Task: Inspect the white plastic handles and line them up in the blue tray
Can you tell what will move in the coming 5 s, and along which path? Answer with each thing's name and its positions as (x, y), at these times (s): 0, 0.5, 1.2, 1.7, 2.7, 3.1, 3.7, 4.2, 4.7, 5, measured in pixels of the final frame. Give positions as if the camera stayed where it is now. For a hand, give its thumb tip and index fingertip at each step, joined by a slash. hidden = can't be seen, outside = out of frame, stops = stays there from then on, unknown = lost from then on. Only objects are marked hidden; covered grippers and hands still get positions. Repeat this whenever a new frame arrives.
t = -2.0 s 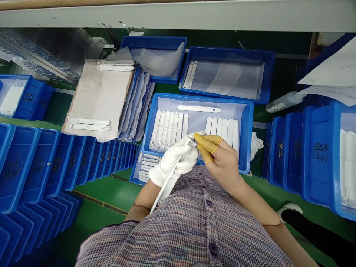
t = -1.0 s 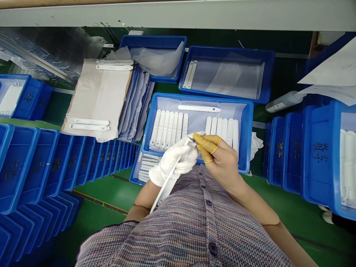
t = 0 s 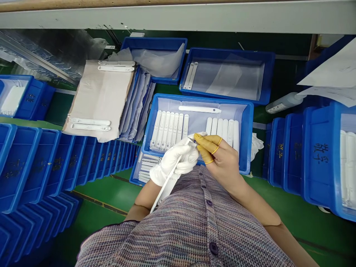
small craft knife: (194, 141) (219, 146) (209, 152) (218, 143) (210, 134) (212, 136) (218, 158) (218, 165) stops
white plastic handle: (168, 180) (168, 180) (168, 178) (168, 177) (172, 176) (172, 177) (161, 177) (161, 191) stops
left hand: (193, 146)/(201, 140) (194, 148)/(209, 137) (193, 147)/(212, 138) (191, 144)/(209, 136) (195, 146)/(205, 129) (194, 146)/(206, 133) (195, 147)/(198, 156) (197, 155)/(211, 150) stops
right hand: (201, 147)/(192, 135) (215, 151)/(208, 140) (210, 155)/(202, 147) (216, 150)/(211, 141) (193, 144)/(196, 141) (200, 141)/(196, 138) (203, 154)/(201, 156) (201, 165)/(197, 170) (202, 166)/(199, 170) (202, 165)/(201, 170)

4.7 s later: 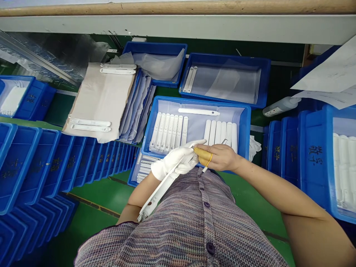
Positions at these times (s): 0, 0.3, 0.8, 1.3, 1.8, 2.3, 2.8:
small craft knife: (214, 157) (214, 157) (214, 157) (217, 141) (277, 74) outside hidden
white plastic handle: (164, 185) (165, 185) (165, 184) (162, 175) (164, 166) (150, 159) (214, 116)
left hand: (195, 149)/(204, 140) (195, 149)/(205, 141) (195, 149)/(208, 147) (184, 145)/(202, 135) (174, 130)/(183, 126) (153, 132)/(154, 129) (159, 88)/(167, 87)
right hand: (198, 158)/(196, 162) (198, 158)/(197, 162) (198, 158)/(197, 162) (208, 141)/(213, 143) (262, 88)/(254, 75) outside (231, 107)/(226, 82)

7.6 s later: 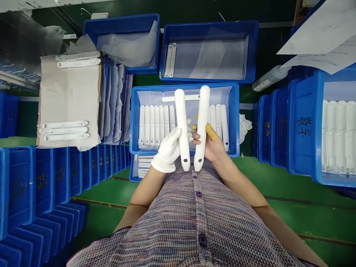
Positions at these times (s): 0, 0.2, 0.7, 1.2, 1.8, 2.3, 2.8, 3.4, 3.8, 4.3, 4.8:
white plastic handle: (182, 130) hidden (177, 128) hidden (178, 124) (187, 115) stops
white plastic handle: (201, 128) (201, 129) (194, 127) (192, 126) (185, 125) (194, 113) stops
white plastic handle: (207, 119) (207, 119) (207, 119) (207, 119) (207, 119) (210, 123) (217, 118) (244, 110) (208, 128) (203, 125) (206, 123)
white plastic handle: (213, 119) (213, 119) (213, 119) (213, 119) (213, 119) (213, 119) (225, 119) (241, 113) hidden hidden hidden
left hand: (182, 128)/(189, 122) (178, 124)/(188, 123) (186, 135)/(190, 126) (182, 133)/(191, 135) (177, 121)/(170, 112) (186, 133)/(184, 120) (215, 133)/(212, 129) (194, 116)/(197, 109) (184, 119)/(191, 112) (177, 117)/(192, 114) (187, 120)/(190, 113)
right hand: (204, 122)/(196, 121) (202, 123)/(197, 122) (192, 139)/(195, 122) (192, 139)/(193, 126) (184, 128)/(180, 119) (203, 102)/(203, 101) (206, 117)/(205, 110) (211, 112)/(206, 107) (207, 115)/(203, 111) (208, 116)/(201, 114) (203, 129)/(203, 114)

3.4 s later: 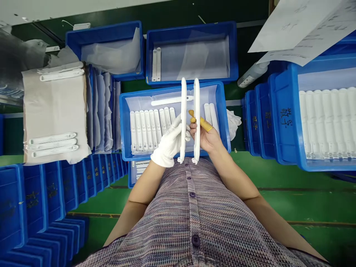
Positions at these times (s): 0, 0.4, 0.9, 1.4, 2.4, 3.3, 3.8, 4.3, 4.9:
white plastic handle: (183, 120) (160, 135) (160, 135) (162, 133) hidden hidden (172, 126) (181, 121) (188, 118)
white plastic handle: (208, 116) (208, 116) (208, 116) (208, 116) (208, 116) (208, 116) (208, 116) (208, 116) (227, 122)
left hand: (183, 122)/(185, 116) (172, 126)/(179, 119) (165, 124)/(180, 120) (175, 126)/(178, 119) unknown
right hand: (199, 117)/(194, 113) (193, 121)/(191, 117) (194, 122)/(188, 120) (189, 135)/(190, 120) (190, 139)/(183, 131) (185, 144)/(187, 132) (197, 126)/(193, 114) (194, 116)/(192, 112) (202, 101)/(203, 102)

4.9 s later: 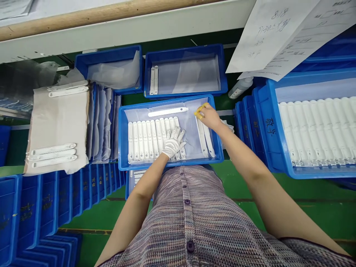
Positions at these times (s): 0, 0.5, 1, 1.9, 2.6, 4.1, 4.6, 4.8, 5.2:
white plastic handle: (201, 136) (196, 138) (173, 137) (160, 141) (163, 141) (168, 140) (180, 138) (182, 138) (175, 127)
white plastic handle: (209, 139) (203, 138) (184, 135) (162, 143) (148, 148) (154, 142) (191, 134) (188, 134) (172, 126)
left hand: (186, 142)/(183, 130) (205, 141)/(205, 139) (180, 133)/(185, 128) (158, 132)/(174, 127) (161, 133)/(173, 130) (171, 143)/(177, 148) (185, 130)/(180, 124) (186, 133)/(180, 126) (191, 150)/(189, 136)
right hand: (195, 113)/(196, 114) (202, 140)/(203, 137) (191, 129)/(186, 126) (186, 132)/(180, 133) (183, 141)/(181, 132) (182, 148)/(177, 139) (192, 138)/(190, 129) (189, 138)/(186, 132) (180, 115)/(177, 109)

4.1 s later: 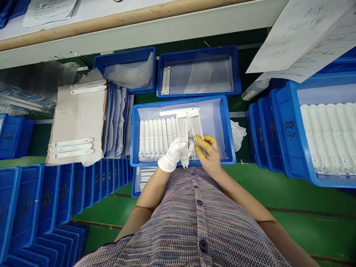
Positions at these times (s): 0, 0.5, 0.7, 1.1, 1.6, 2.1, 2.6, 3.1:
white plastic handle: (183, 139) (192, 138) (194, 138) (187, 127) hidden hidden hidden hidden
white plastic handle: (197, 136) (211, 132) (206, 132) (191, 124) stops
white plastic handle: (179, 111) (179, 111) (179, 111) (177, 112) (173, 122) (166, 136) (165, 130) (166, 135)
left hand: (187, 142)/(192, 148) (198, 130)/(192, 123) (199, 133)/(192, 126) (203, 150)/(201, 136) (190, 130)/(184, 117) (130, 107)/(148, 96) (148, 108)/(156, 96) (152, 105)/(163, 99)
right hand: (197, 147)/(192, 138) (205, 138)/(202, 129) (201, 138)/(198, 131) (192, 114)/(189, 109) (185, 145)/(185, 139) (190, 154)/(185, 158) (187, 151)/(180, 154) (179, 172)/(170, 151)

